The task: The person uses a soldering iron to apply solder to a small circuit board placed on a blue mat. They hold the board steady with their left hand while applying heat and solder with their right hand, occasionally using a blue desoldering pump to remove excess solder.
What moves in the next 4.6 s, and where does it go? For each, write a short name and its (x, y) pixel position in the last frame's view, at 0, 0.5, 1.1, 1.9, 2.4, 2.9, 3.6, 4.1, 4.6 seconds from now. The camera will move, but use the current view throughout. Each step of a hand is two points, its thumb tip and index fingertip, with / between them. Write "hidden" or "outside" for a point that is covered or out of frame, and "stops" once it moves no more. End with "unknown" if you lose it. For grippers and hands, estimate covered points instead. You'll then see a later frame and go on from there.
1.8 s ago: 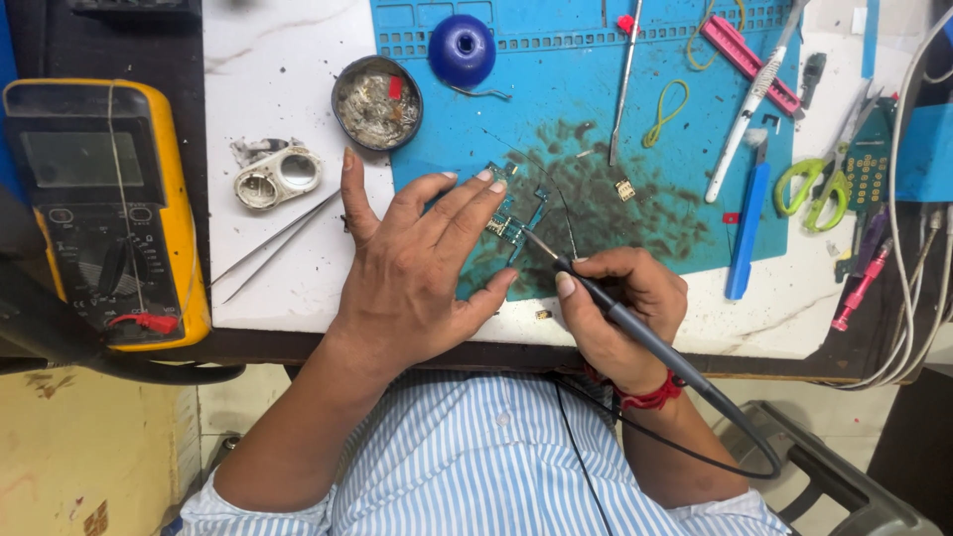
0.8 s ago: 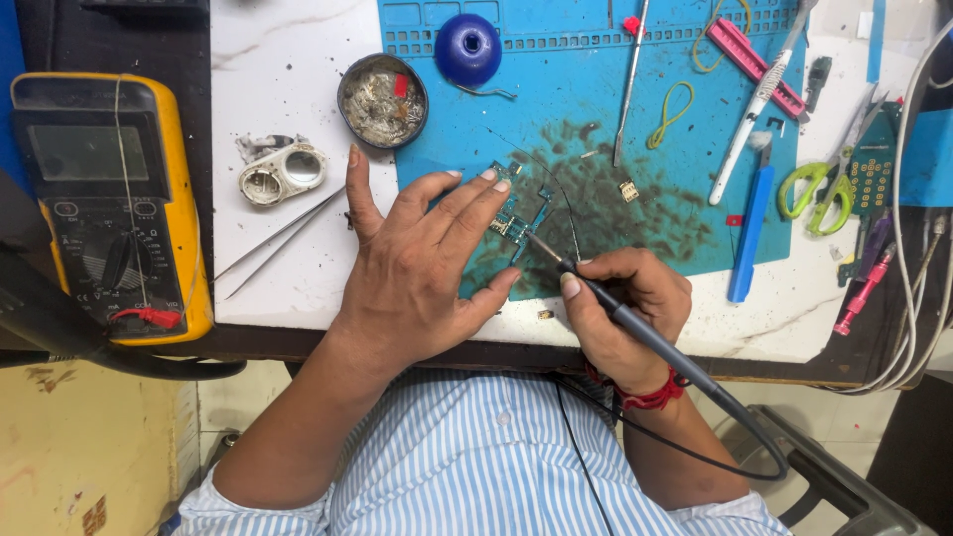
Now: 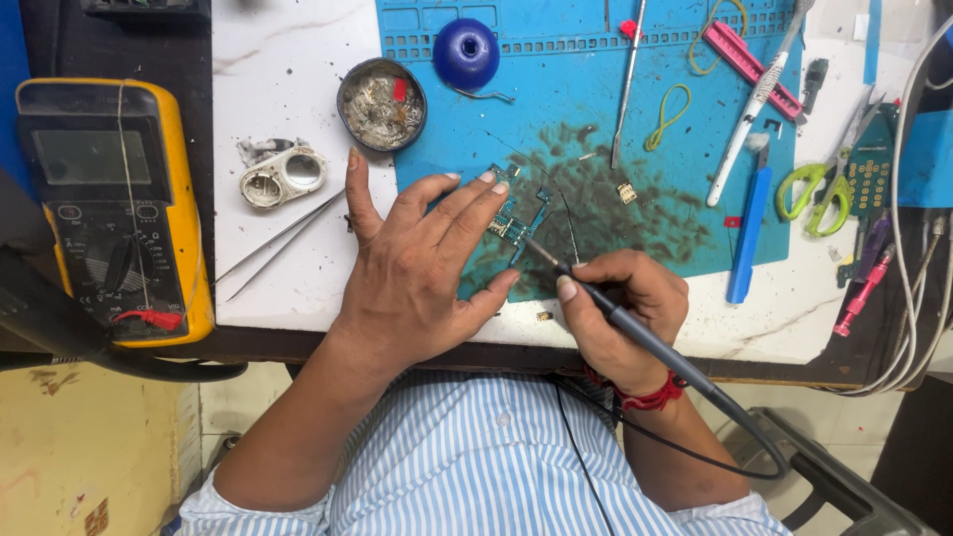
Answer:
right hand: (569, 278)/(584, 273) (568, 281)/(583, 275) (568, 284)/(581, 279) (568, 285)/(582, 278) (550, 283)/(564, 271) stops

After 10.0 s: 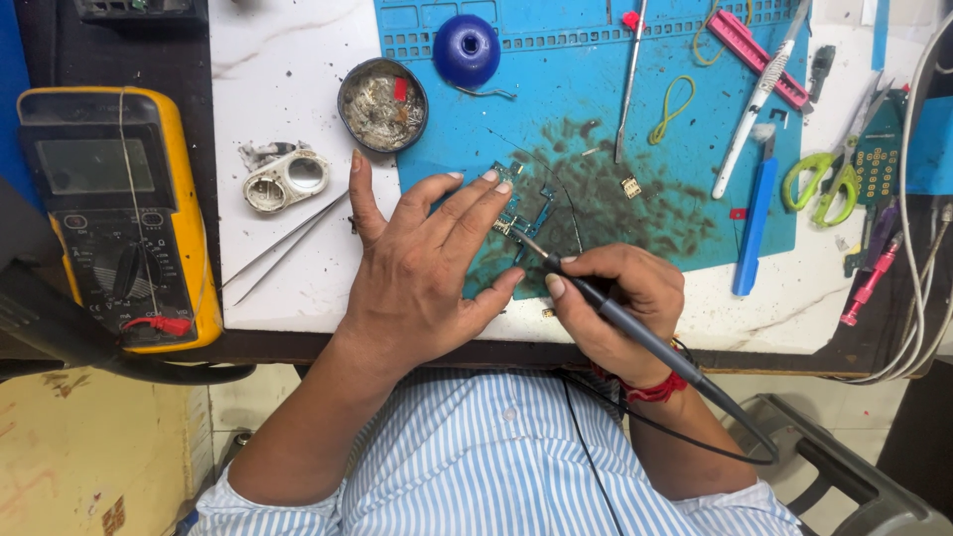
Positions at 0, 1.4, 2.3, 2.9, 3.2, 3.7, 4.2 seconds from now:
grey soldering iron: (622, 320) (645, 313) (654, 314) (627, 312) (609, 310) stops
left hand: (520, 277)/(502, 187) (510, 270)/(502, 189) (477, 265)/(512, 173) (517, 271)/(484, 178) (527, 281)/(483, 177) stops
right hand: (558, 275)/(570, 260) (583, 266)/(598, 251) (598, 261)/(613, 245) (567, 264)/(585, 248) (547, 264)/(564, 245) stops

